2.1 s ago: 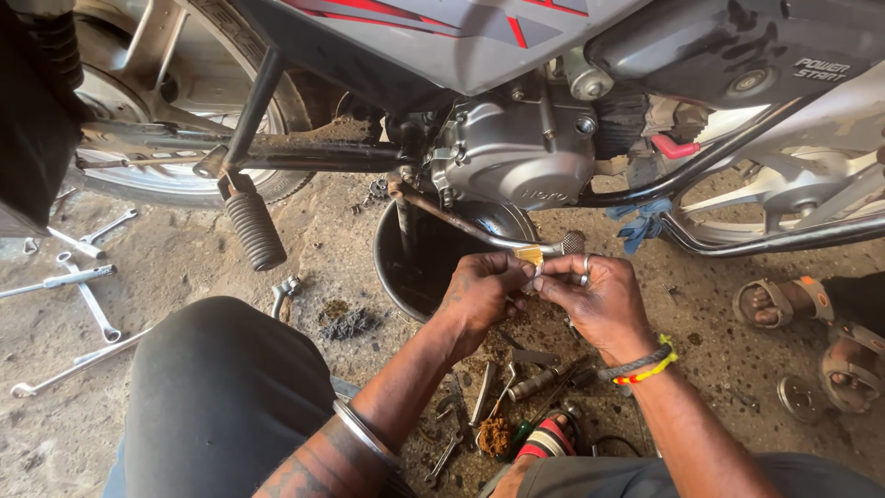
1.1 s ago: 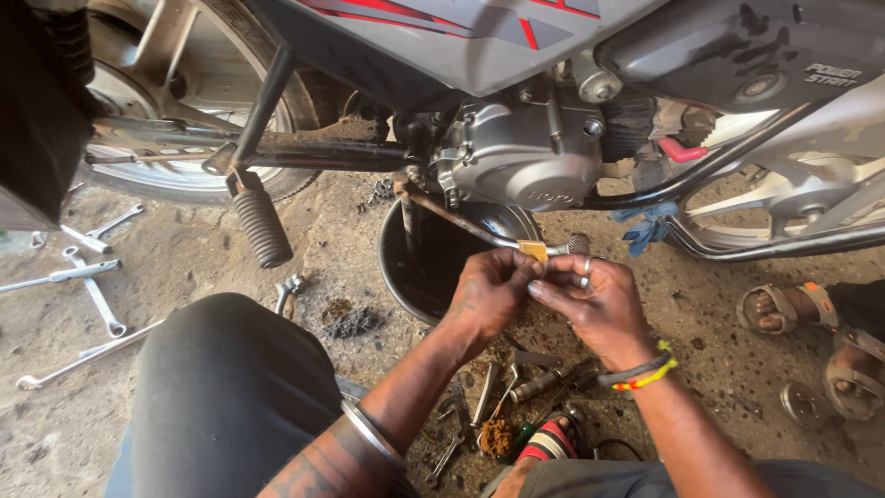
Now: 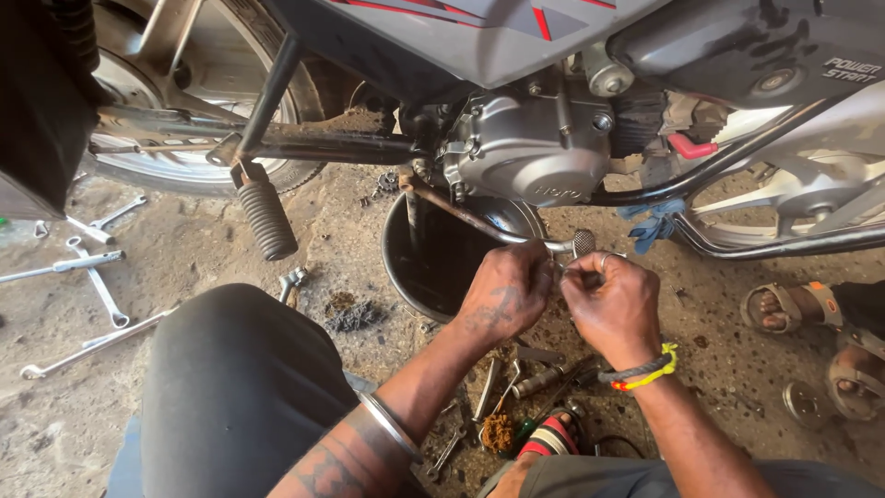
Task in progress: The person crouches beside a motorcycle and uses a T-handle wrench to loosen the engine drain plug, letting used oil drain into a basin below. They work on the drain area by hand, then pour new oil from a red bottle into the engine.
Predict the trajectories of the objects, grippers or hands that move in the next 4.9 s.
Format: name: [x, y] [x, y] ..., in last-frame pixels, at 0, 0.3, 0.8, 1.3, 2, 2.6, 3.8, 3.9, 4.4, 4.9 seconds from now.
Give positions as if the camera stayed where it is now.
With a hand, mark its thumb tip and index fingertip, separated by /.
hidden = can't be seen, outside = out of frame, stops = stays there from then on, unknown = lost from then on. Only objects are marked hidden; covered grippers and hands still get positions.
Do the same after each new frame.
small clear plastic packet with yellow and blue label: [557, 271] [589, 260] [642, 242] [583, 276] [590, 296] hidden [585, 264] [598, 246] [494, 257] [474, 193]
left hand: [545, 266]/[541, 267] [545, 289]/[546, 286] [503, 237]/[506, 251] [569, 269]/[566, 280] [570, 268]/[558, 293] [603, 360]/[594, 365] [501, 241]/[504, 242] [491, 248]/[492, 244] [449, 247]/[449, 247] [457, 197]/[458, 205]
right hand: [570, 276]/[570, 270] [558, 302]/[561, 289] [660, 252]/[648, 262] [589, 272]/[582, 254] [594, 265]/[592, 258] [628, 239]/[627, 241] [603, 274]/[599, 267] [601, 262]/[604, 246] [503, 260]/[491, 253] [472, 194]/[477, 186]

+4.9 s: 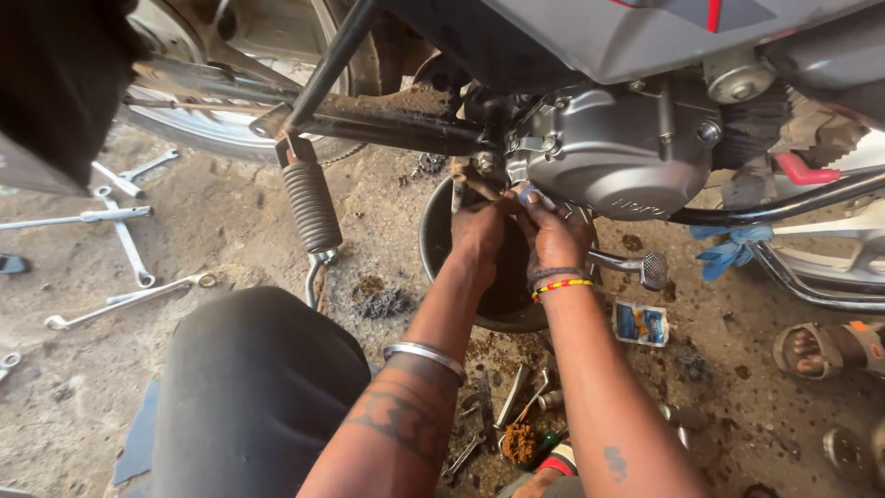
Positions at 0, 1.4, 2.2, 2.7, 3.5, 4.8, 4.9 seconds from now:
small clear plastic packet with yellow and blue label: [532, 198] hidden hidden hidden [515, 189] stops
left hand: [515, 202]/[513, 210] [513, 192]/[513, 204] [520, 185]/[520, 200] [515, 187]/[517, 198] [507, 179]/[509, 182] stops
right hand: [530, 198]/[538, 190] [529, 226]/[522, 194] [512, 237]/[518, 222] [522, 228]/[534, 223] [514, 204]/[524, 194] [530, 194]/[527, 197] [531, 193]/[528, 197]

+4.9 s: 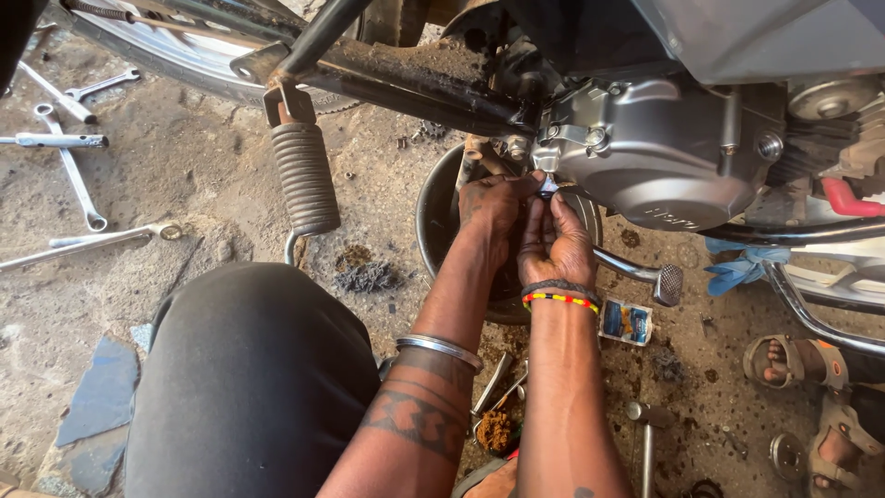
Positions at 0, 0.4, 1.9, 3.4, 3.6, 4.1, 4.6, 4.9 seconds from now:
left hand: [539, 174]/[537, 181] [540, 172]/[535, 183] [506, 163]/[512, 173] [504, 172]/[505, 178] stops

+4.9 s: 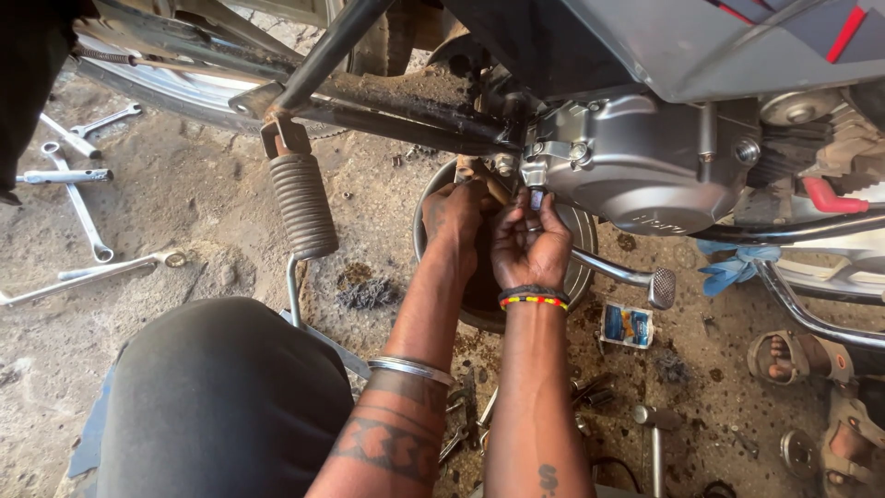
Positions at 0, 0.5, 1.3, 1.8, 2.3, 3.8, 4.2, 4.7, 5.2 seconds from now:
small clear plastic packet with yellow and blue label: [535, 199] [536, 200] [523, 192] [528, 197] [527, 206] [516, 200] [517, 207] [440, 236] [366, 263]
left hand: [481, 183]/[487, 189] [482, 184]/[487, 191] [511, 188]/[513, 194] [515, 193]/[521, 199] [519, 199]/[526, 207] [482, 218]/[470, 222] [463, 215]/[453, 209] [460, 215]/[455, 210] [427, 238]/[410, 252]
right hand: [553, 193]/[535, 191] [545, 193]/[534, 194] [526, 195]/[533, 195] [528, 202]/[533, 209] [541, 205]/[532, 208] [532, 193]/[520, 195] [533, 197]/[524, 199] [522, 214]/[519, 210] [430, 280]/[423, 286]

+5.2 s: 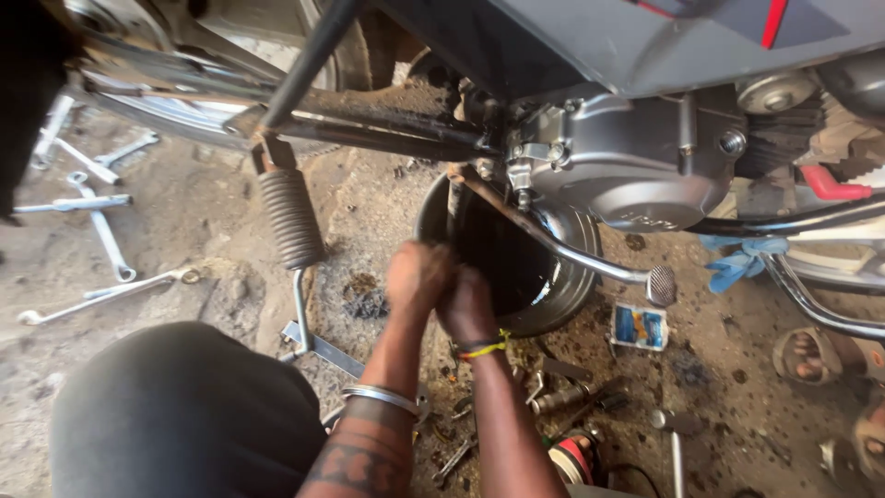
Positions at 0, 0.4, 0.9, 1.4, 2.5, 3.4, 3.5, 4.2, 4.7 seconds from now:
small clear plastic packet with yellow and blue label: [386, 277] [335, 300] stops
short steel rod tool: [509, 404] [509, 404] [509, 404] [509, 404] [524, 402] [538, 337] [551, 316] [552, 250] [546, 245]
left hand: [437, 245]/[422, 260] [508, 210]/[504, 200] [528, 188]/[526, 177] [527, 185]/[529, 177] [557, 195]/[571, 215] [517, 214]/[527, 204] [515, 212]/[528, 203] [523, 202]/[526, 209] [522, 205]/[521, 212]
right hand: [442, 286]/[435, 292] [551, 232]/[546, 233] [556, 194]/[561, 207] [553, 191]/[557, 203] [505, 415]/[521, 426] [513, 325]/[513, 325] [522, 314]/[523, 303] [545, 269]/[560, 246] [539, 260]/[554, 242]

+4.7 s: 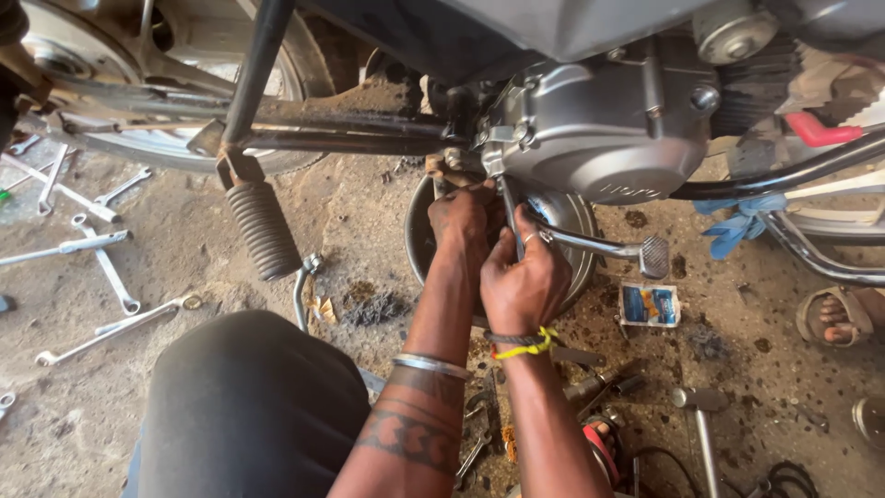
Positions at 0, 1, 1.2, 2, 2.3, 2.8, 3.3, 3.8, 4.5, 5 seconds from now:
short steel rod tool: [510, 219] [506, 224] [506, 233] [495, 231] [506, 220] [486, 218] [495, 204] [492, 224] [496, 216] [515, 198]
left hand: [489, 183]/[490, 190] [485, 177]/[486, 179] [486, 176]/[479, 168] [484, 178]/[483, 169] [482, 179]/[485, 172] [478, 180]/[486, 165] [486, 196]/[503, 171] [490, 203]/[499, 170] [489, 199]/[498, 167] [507, 199]/[517, 176]
right hand: [510, 235]/[523, 214] [506, 249]/[516, 230] [510, 246]/[513, 231] [504, 238]/[498, 217] [512, 235]/[506, 227] [489, 245]/[496, 226] [494, 228]/[503, 212] [499, 239]/[501, 222] [505, 224]/[496, 218] [516, 213]/[530, 195]

